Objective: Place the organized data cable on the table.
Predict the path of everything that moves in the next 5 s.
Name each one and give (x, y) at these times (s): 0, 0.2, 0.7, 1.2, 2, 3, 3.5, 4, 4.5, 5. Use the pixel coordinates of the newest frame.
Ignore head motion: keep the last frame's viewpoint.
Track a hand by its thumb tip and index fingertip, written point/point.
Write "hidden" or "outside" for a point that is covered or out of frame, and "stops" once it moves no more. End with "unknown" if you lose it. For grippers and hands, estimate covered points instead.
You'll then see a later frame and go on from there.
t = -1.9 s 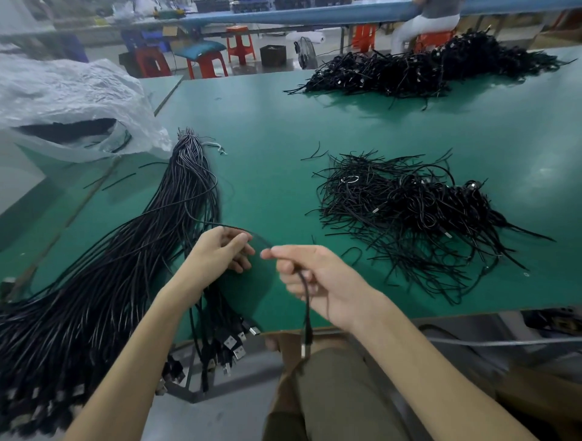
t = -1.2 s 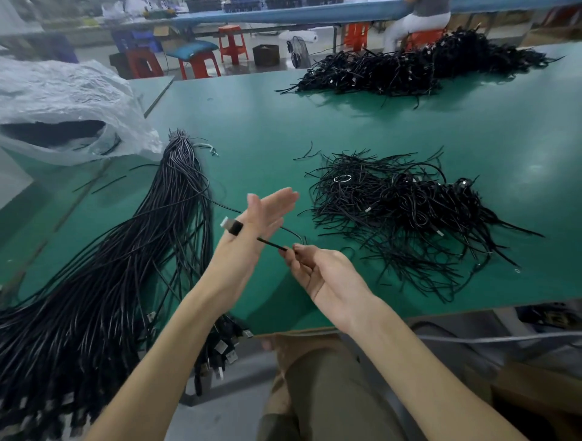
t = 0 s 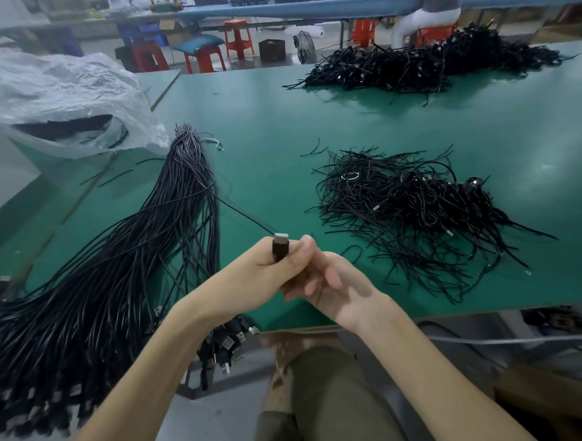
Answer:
black USB data cable: (280, 248) (285, 249) (294, 263) (278, 238) (252, 240) (253, 242) (230, 235) (269, 264) (261, 253) (244, 242)
left hand: (313, 241)/(333, 283) (320, 236)/(341, 279) (326, 287)/(306, 325) (282, 245)/(284, 251) (231, 202)/(276, 205) (274, 235)/(273, 263) (212, 190)/(245, 186) (288, 267)/(288, 297) (257, 214)/(291, 222) (235, 208)/(262, 206)
right hand: (286, 259)/(268, 269) (280, 269)/(269, 270) (317, 218)/(320, 236) (318, 211)/(336, 238) (291, 229)/(306, 257) (291, 209)/(314, 234) (289, 238)/(309, 264) (317, 211)/(333, 237) (296, 222)/(316, 256) (290, 234)/(310, 262)

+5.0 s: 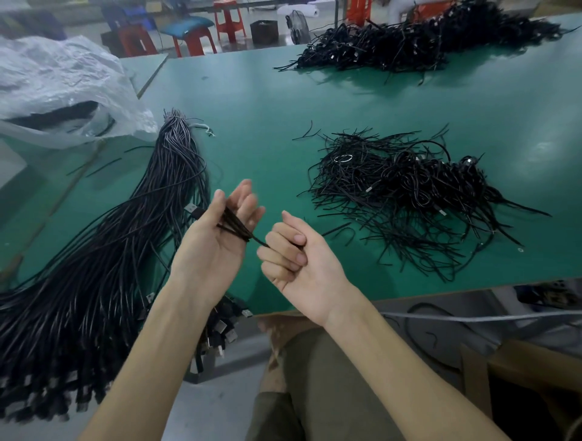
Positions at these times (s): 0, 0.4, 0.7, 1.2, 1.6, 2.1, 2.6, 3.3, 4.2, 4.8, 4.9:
black USB data cable: (234, 225) (212, 222) (215, 196) (249, 213) (260, 212) (269, 216) (275, 215) (276, 215) (289, 208) stops
left hand: (224, 192)/(251, 189) (194, 181)/(189, 178) (213, 165)/(219, 168) (263, 185)/(267, 197) (264, 184)/(274, 203) (280, 190)/(279, 214) (278, 192)/(291, 211) (280, 201)/(293, 213) (278, 209)/(285, 210) (278, 204)/(273, 203) (279, 206)/(279, 198)
right hand: (280, 217)/(301, 243) (314, 195)/(309, 220) (295, 176)/(301, 169) (244, 234)/(253, 209) (252, 221)/(259, 213) (261, 225)/(265, 211) (266, 221)/(267, 208) (267, 221)/(269, 192) (277, 220)/(280, 188) (279, 216)/(276, 201) (282, 217)/(276, 202)

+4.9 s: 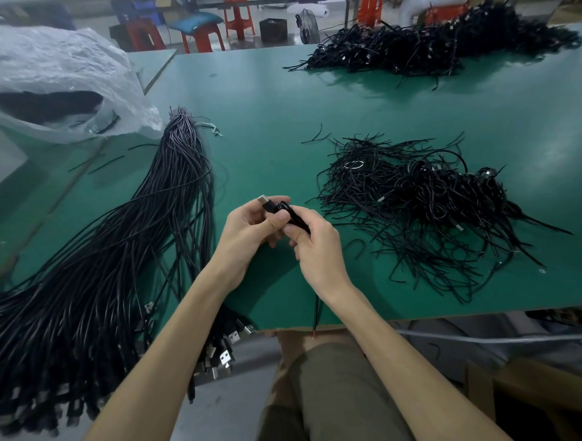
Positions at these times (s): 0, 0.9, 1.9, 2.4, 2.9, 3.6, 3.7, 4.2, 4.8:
black USB data cable: (294, 217) (285, 222) (290, 215) (301, 225) (273, 196) (269, 195) (270, 195) (274, 197) (275, 195)
black twist tie: hidden hidden hidden hidden hidden (350, 220) (349, 211) (296, 177) (277, 194)
left hand: (288, 213)/(287, 204) (274, 203)/(277, 209) (281, 207)/(288, 209) (295, 211)/(306, 245) (260, 196)/(270, 219) (257, 195)/(263, 221) (258, 195)/(264, 221) (262, 195)/(266, 222) (264, 194)/(266, 221)
right hand: (290, 225)/(284, 209) (280, 227)/(280, 219) (320, 225)/(301, 221) (329, 223)/(315, 224) (315, 201)/(324, 172) (357, 209)/(357, 211) (359, 202)/(356, 205) (325, 171)/(335, 164) (303, 192)/(307, 191)

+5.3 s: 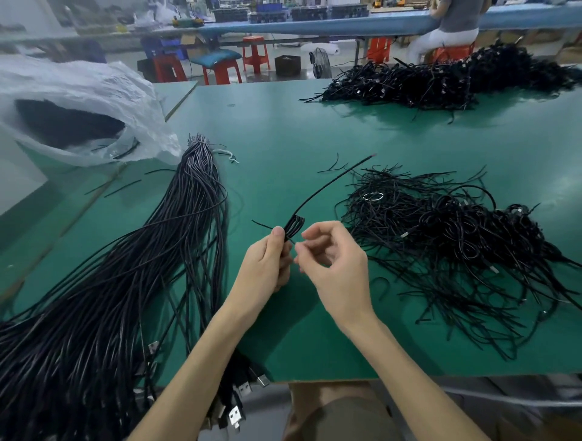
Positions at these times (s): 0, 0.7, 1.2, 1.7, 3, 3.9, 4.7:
black USB data cable: (292, 227) (311, 246) (304, 243) (299, 242) (297, 242) (318, 202) (322, 253)
black twist tie: (271, 228) (292, 233) hidden hidden hidden hidden hidden
left hand: (279, 228)/(279, 257) (303, 239)/(283, 266) (296, 237)/(318, 238) (293, 234)/(282, 265) (291, 237)/(304, 234) (306, 191)/(304, 224) (314, 232)/(300, 264)
right hand: (298, 246)/(306, 239) (287, 246)/(290, 223) (286, 250)/(292, 241) (294, 251)/(304, 258) (304, 244)/(304, 266) (312, 221)/(311, 251) (321, 258)/(330, 277)

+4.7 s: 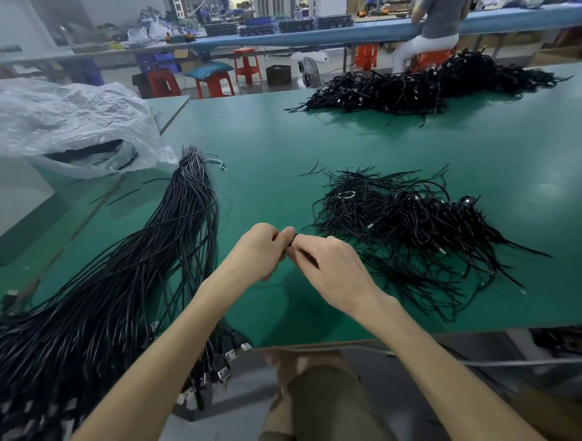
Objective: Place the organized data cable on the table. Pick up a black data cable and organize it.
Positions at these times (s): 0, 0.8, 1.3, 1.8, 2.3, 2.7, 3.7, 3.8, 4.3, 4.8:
black USB data cable: (295, 242) (284, 243) (286, 253) (290, 261) (293, 252) (291, 235) (320, 232) (327, 244) (429, 192) (429, 197)
black twist tie: hidden (288, 242) (290, 248) (296, 259) (300, 252) (299, 248) hidden hidden hidden hidden
left hand: (289, 225)/(277, 253) (283, 236)/(299, 237) (288, 237)/(284, 248) (292, 251)/(288, 264) (278, 265)/(298, 236) (291, 245)/(288, 243) (316, 242)/(321, 235) (326, 249)/(326, 239) (214, 254)/(184, 248) (217, 255)/(202, 270)
right hand: (293, 246)/(301, 261) (290, 245)/(301, 265) (293, 250)/(301, 266) (302, 260)/(306, 264) (307, 250)/(311, 252) (303, 251)/(307, 253) (324, 234)/(317, 245) (329, 236)/(321, 245) (410, 180)/(423, 202) (416, 210)/(443, 197)

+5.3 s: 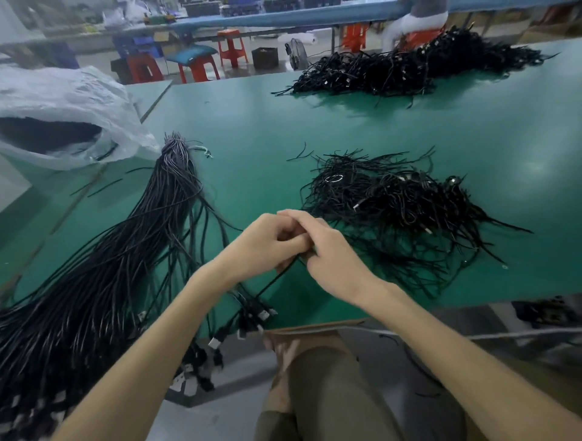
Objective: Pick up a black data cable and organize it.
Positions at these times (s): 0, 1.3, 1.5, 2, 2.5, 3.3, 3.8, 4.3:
black USB data cable: (284, 270) (263, 206) (261, 224) (276, 230) (266, 224) (257, 219) (249, 229) (277, 239)
left hand: (310, 240)/(295, 256) (189, 201)/(213, 210) (185, 199)/(196, 224) (290, 245)/(283, 262) (260, 237)/(275, 209) (254, 218)/(276, 219) (218, 204)/(222, 225) (293, 240)/(269, 275)
right hand: (315, 258)/(278, 221) (300, 218)/(285, 221) (295, 220)/(283, 226) (299, 203)/(306, 238) (280, 217)/(301, 251) (268, 222)/(278, 257) (260, 239)/(264, 251) (282, 205)/(277, 246)

